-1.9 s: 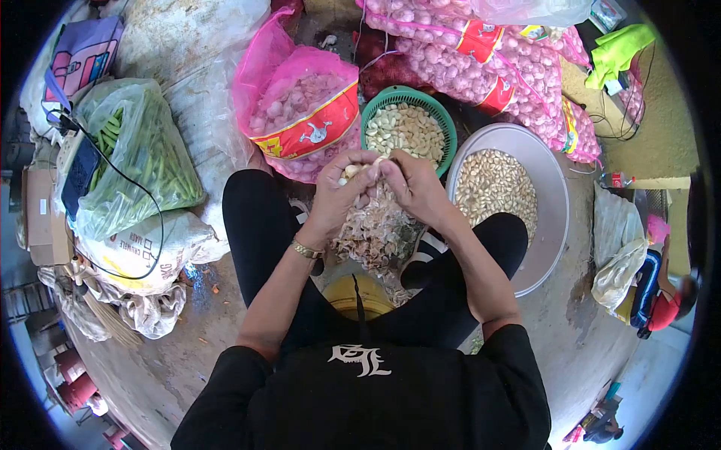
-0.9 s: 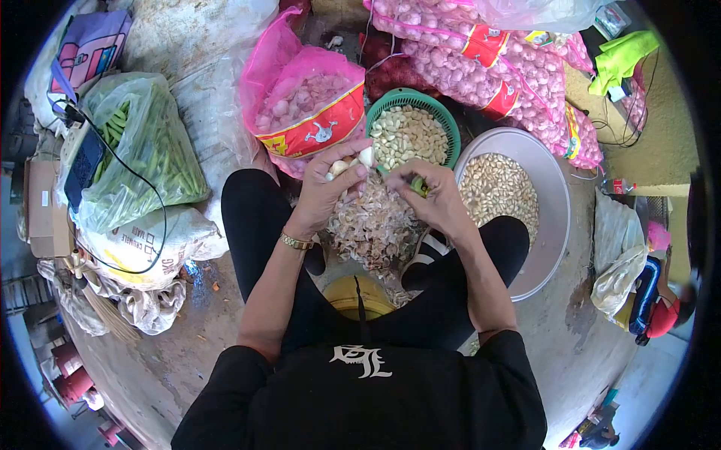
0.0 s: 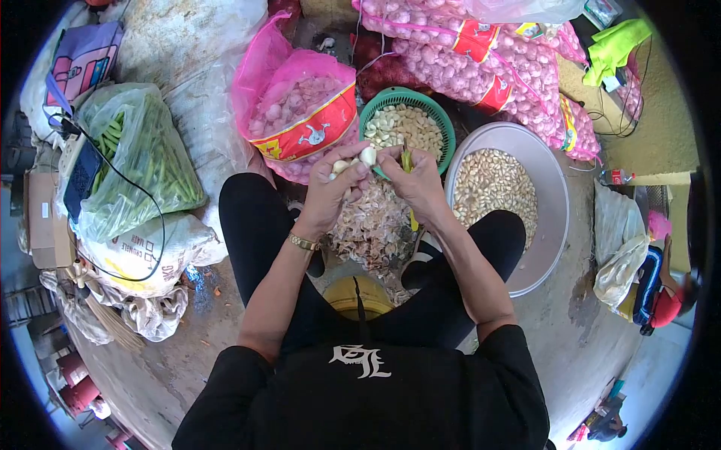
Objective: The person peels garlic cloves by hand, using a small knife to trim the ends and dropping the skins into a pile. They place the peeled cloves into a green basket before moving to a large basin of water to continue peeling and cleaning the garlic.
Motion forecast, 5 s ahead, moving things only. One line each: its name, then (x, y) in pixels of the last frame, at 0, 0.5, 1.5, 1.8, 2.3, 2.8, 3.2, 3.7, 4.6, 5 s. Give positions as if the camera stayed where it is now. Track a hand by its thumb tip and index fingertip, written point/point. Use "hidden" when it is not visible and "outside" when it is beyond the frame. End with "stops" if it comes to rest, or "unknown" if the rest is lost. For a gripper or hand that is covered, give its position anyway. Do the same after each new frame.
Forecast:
small knife with yellow-green handle: (407, 163) (405, 165) (431, 159) (405, 170) (408, 160) (387, 170) (386, 175) (388, 180) (394, 164) (386, 184)
handful of garlic cloves: (347, 165) (350, 166) (343, 177) (350, 175) (345, 178) (346, 197) (346, 199) (351, 201) (360, 204) (356, 197)
left hand: (365, 168)/(367, 147) (367, 163)/(373, 154) (359, 161)/(363, 160) (372, 178)/(373, 170) (367, 168)/(369, 165) (361, 170)/(366, 173) (365, 175)/(367, 178) (365, 179)/(367, 181) (370, 176)/(382, 167) (361, 167)/(364, 163)
right hand: (379, 155)/(376, 161) (380, 160)/(379, 165) (401, 149)/(404, 141) (374, 168)/(374, 151) (376, 160)/(382, 164) (374, 180)/(382, 171) (372, 190)/(383, 174) (370, 191)/(383, 180) (377, 170)/(393, 162) (370, 194)/(388, 181)

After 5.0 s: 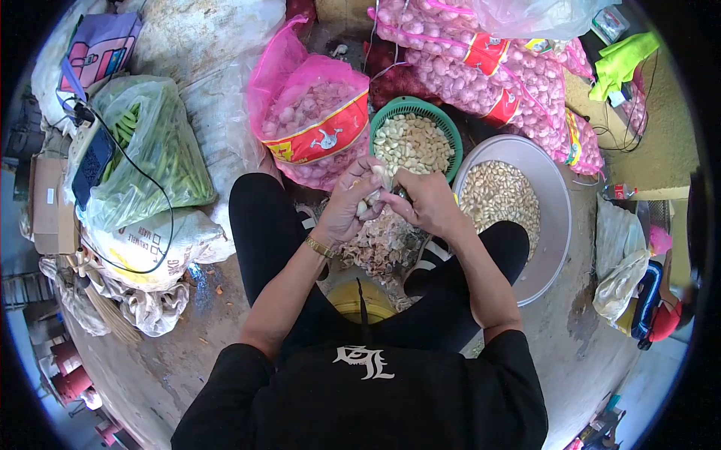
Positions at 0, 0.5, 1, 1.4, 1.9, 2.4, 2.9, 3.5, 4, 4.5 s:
small knife with yellow-green handle: (398, 189) (396, 200) (401, 189) (392, 220) (399, 203) (411, 192) (413, 177) (395, 197) (415, 182) (411, 175)
handful of garlic cloves: (368, 200) (353, 199) (367, 199) (350, 186) (346, 189) (348, 188) (351, 179) (342, 175) (346, 178) (350, 178)
left hand: (375, 172)/(377, 168) (366, 175)/(374, 167) (374, 176)/(385, 175) (354, 161)/(364, 156) (348, 164)/(362, 156) (362, 171)/(367, 164) (370, 166)/(373, 153) (349, 156)/(355, 148) (365, 171)/(364, 162) (373, 172)/(376, 155)
right hand: (382, 199)/(400, 187) (379, 210)/(391, 204) (385, 195)/(393, 191) (376, 238)/(387, 216) (388, 210)/(405, 201) (381, 180)/(385, 170) (385, 165)/(383, 161) (375, 196)/(374, 183) (380, 173)/(380, 166) (383, 166)/(385, 163)

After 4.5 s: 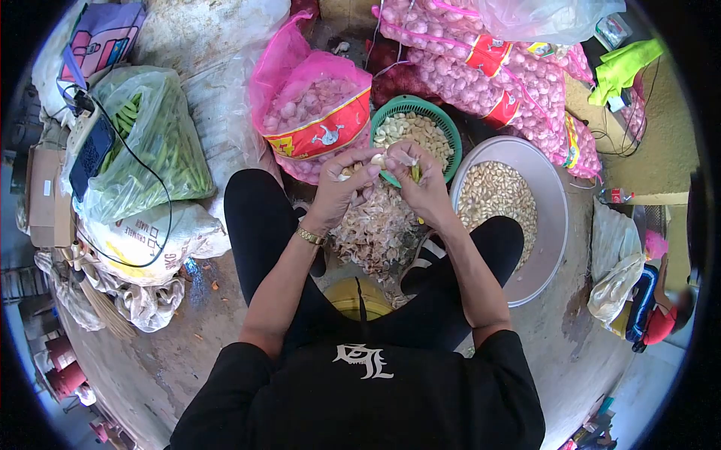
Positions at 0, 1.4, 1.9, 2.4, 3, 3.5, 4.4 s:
small knife with yellow-green handle: (415, 172) (417, 169) (416, 189) (416, 185) (429, 182) (430, 177) (442, 178)
handful of garlic cloves: (354, 173) (362, 179) (347, 176) (350, 176) (363, 176) (362, 170) (396, 169)
left hand: (377, 168)/(380, 151) (385, 176)/(381, 164) (364, 170)/(360, 158) (371, 175)/(368, 169) (389, 181)/(386, 173) (387, 170)/(386, 162) (413, 170)/(413, 162)
right hand: (388, 162)/(389, 160) (393, 156)/(386, 161) (388, 194)/(390, 189) (394, 182)/(386, 168) (399, 177)/(398, 170) (415, 181)/(418, 177) (426, 178)/(427, 163)

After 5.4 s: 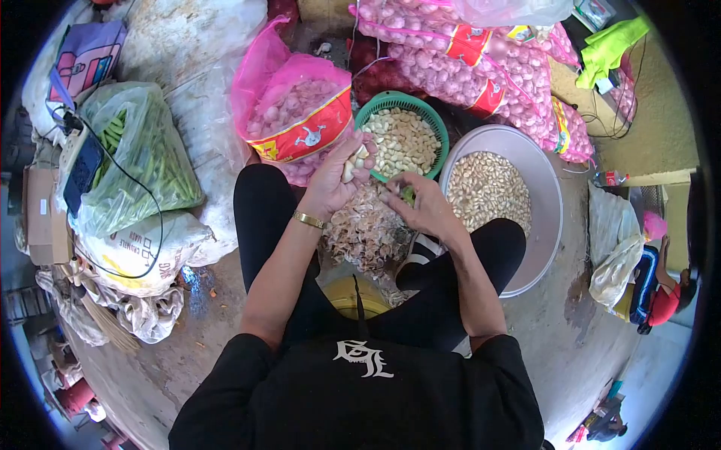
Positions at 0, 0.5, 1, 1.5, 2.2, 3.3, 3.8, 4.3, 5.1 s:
small knife with yellow-green handle: (407, 193) (355, 185) (389, 169) (412, 197) (403, 222) (413, 222) (418, 227) (374, 153) (368, 173)
handful of garlic cloves: (354, 163) (334, 169) (331, 182) (332, 183) (327, 174) (339, 172) (341, 175) (343, 174) (347, 178)
left hand: (356, 135)/(369, 138) (321, 141)/(336, 145) (340, 159)/(350, 159) (341, 167)/(349, 159) (348, 171)/(351, 158) (354, 170)/(355, 155) (357, 170)/(357, 157) (365, 177)/(367, 152) (349, 162)/(353, 152)
right hand: (389, 197)/(395, 188) (333, 190)/(344, 172) (366, 169)/(365, 151) (373, 161)/(373, 162) (369, 149)/(367, 180) (378, 147)/(358, 170) (370, 152)/(365, 175) (374, 163)/(369, 167) (358, 191)/(372, 180)

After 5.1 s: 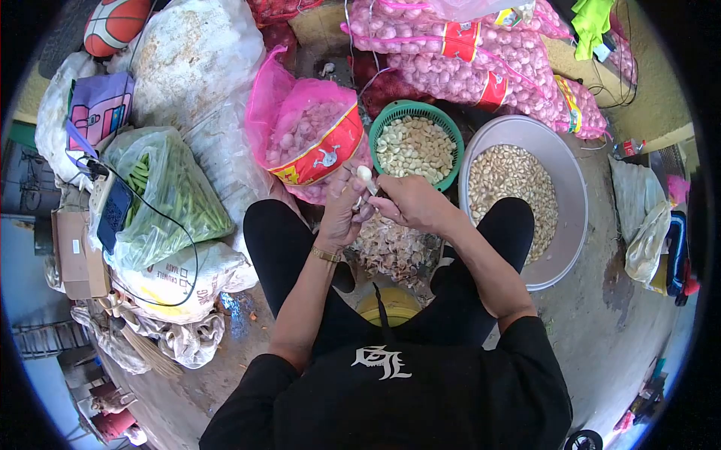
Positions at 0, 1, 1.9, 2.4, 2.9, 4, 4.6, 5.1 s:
small knife with yellow-green handle: (380, 186) hidden (469, 181) (502, 191) (490, 175) (461, 141) stops
handful of garlic cloves: (359, 192) (339, 178) (422, 177) (461, 187) (453, 183) (427, 153) stops
left hand: (359, 177)/(362, 168) (325, 162)/(341, 159) (417, 163)/(433, 149) (458, 169)/(473, 163) (460, 171)/(462, 165) (424, 132)/(439, 146) (430, 132)/(441, 147) (432, 134)/(443, 150)
right hand: (372, 203)/(384, 191) (396, 189)/(398, 184) (462, 184)/(465, 175) (491, 182)/(490, 178) (476, 169)/(471, 167) (447, 142)/(453, 131) (453, 143)/(462, 136) (452, 146)/(458, 146)

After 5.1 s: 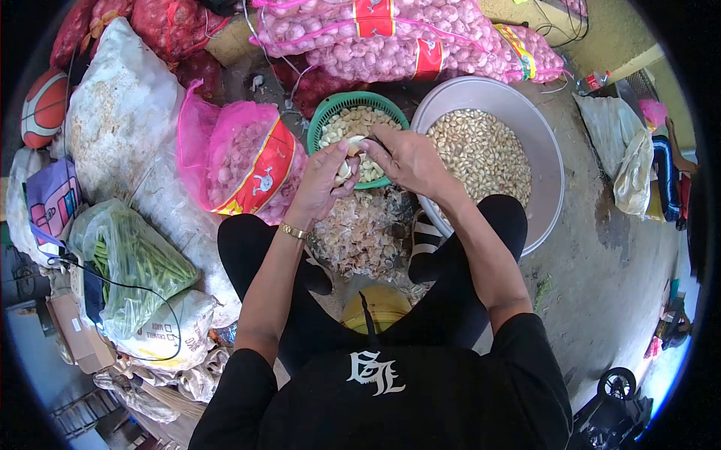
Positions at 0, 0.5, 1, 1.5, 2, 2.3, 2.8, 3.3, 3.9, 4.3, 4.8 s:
small knife with yellow-green handle: (373, 141) (370, 152) (373, 175) (376, 151) (414, 198) (367, 143) (366, 144) (364, 145) (370, 183) (382, 163) (367, 150)
handful of garlic cloves: (346, 165) (342, 167) (325, 162) (342, 177) (338, 174) (343, 172) (344, 171) (346, 171) (329, 163) (326, 170) (342, 176)
left hand: (341, 140)/(360, 152) (341, 141)/(354, 153) (311, 134)/(338, 147) (334, 145)/(353, 166) (335, 146)/(354, 151) (340, 146)/(354, 153) (340, 144)/(352, 153) (342, 145)/(350, 154) (320, 138)/(340, 145) (318, 142)/(345, 150) (334, 146)/(352, 163)
right hand: (367, 147)/(377, 143) (361, 158)/(376, 149) (367, 187)/(377, 170) (352, 157)/(352, 146) (364, 140)/(370, 132) (359, 150)/(373, 141) (359, 153)/(378, 144) (358, 151)/(374, 148) (363, 191)/(371, 179) (370, 172)/(371, 157) (357, 159)/(364, 151)

